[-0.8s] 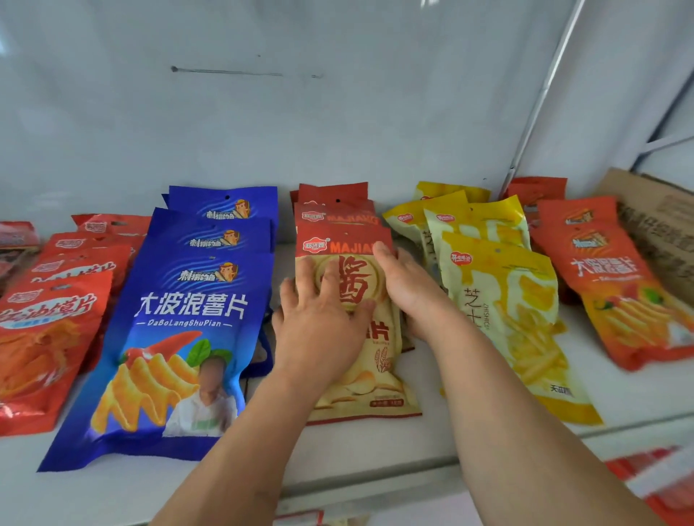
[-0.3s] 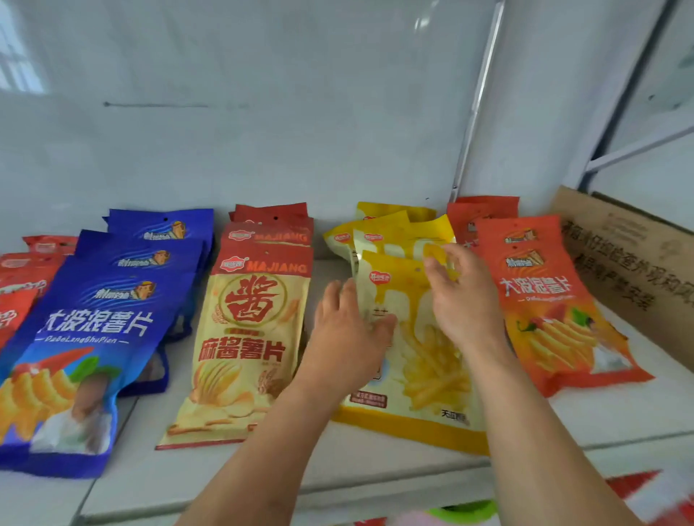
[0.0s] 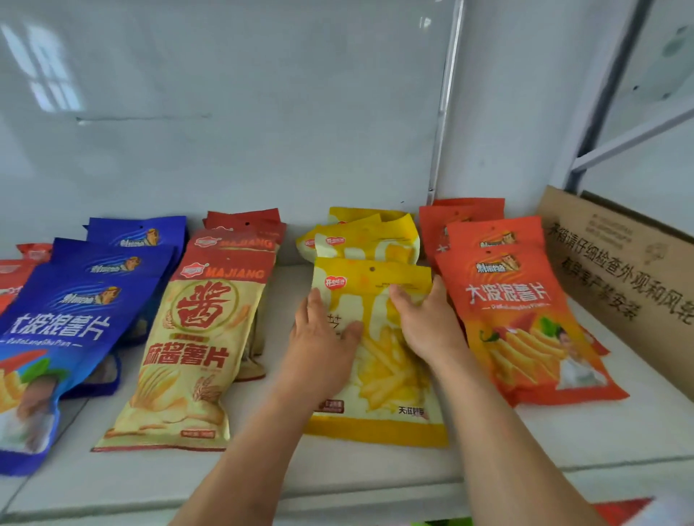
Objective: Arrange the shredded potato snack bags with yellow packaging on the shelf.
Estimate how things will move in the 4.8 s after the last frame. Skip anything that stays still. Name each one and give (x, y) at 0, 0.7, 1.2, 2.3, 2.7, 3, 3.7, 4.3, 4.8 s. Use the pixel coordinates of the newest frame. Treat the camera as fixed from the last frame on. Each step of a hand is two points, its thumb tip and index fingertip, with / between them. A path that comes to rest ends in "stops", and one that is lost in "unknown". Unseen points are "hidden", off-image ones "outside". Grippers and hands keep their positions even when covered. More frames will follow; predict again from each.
bunch of yellow potato stick snack bags: (375, 331) (371, 318) (372, 317) (369, 319) (372, 323) (374, 319) (361, 320) (359, 316) (351, 312)
left hand: (359, 318)/(313, 284) (358, 288)/(309, 268) (346, 273)/(334, 273) (343, 272)/(327, 271) (348, 272)/(304, 250) (380, 319)/(350, 285) (368, 316)/(335, 285) stops
right hand: (392, 281)/(435, 271) (384, 273)/(390, 283) (388, 270)/(389, 283) (392, 273)/(407, 281) (373, 233)/(407, 212) (350, 234)/(371, 221) (329, 244)/(347, 244) (362, 252)/(381, 252) (364, 256)/(398, 246)

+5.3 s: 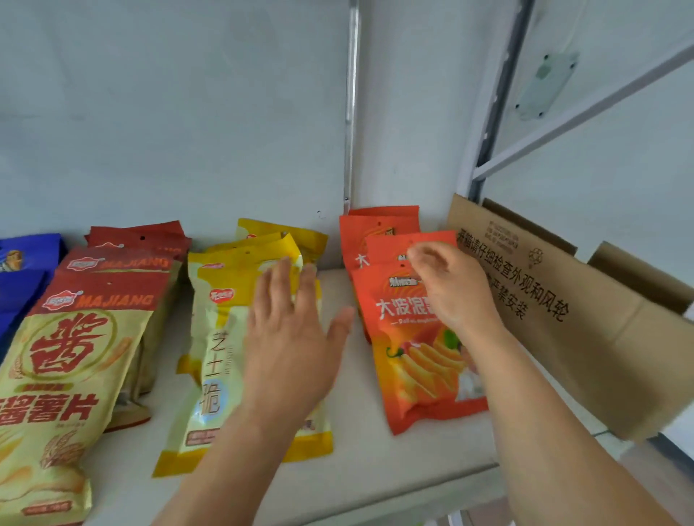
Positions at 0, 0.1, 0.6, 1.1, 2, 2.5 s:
left hand: (348, 307)/(304, 272) (398, 301)/(352, 275) (401, 285)/(366, 288) (398, 279)/(351, 275) (459, 335)/(421, 297) (462, 336)/(423, 298)
right hand: (409, 249)/(409, 249) (439, 249)/(443, 245) (429, 254)/(423, 271) (423, 256)/(438, 249) (366, 256)/(375, 244) (372, 250)/(377, 253)

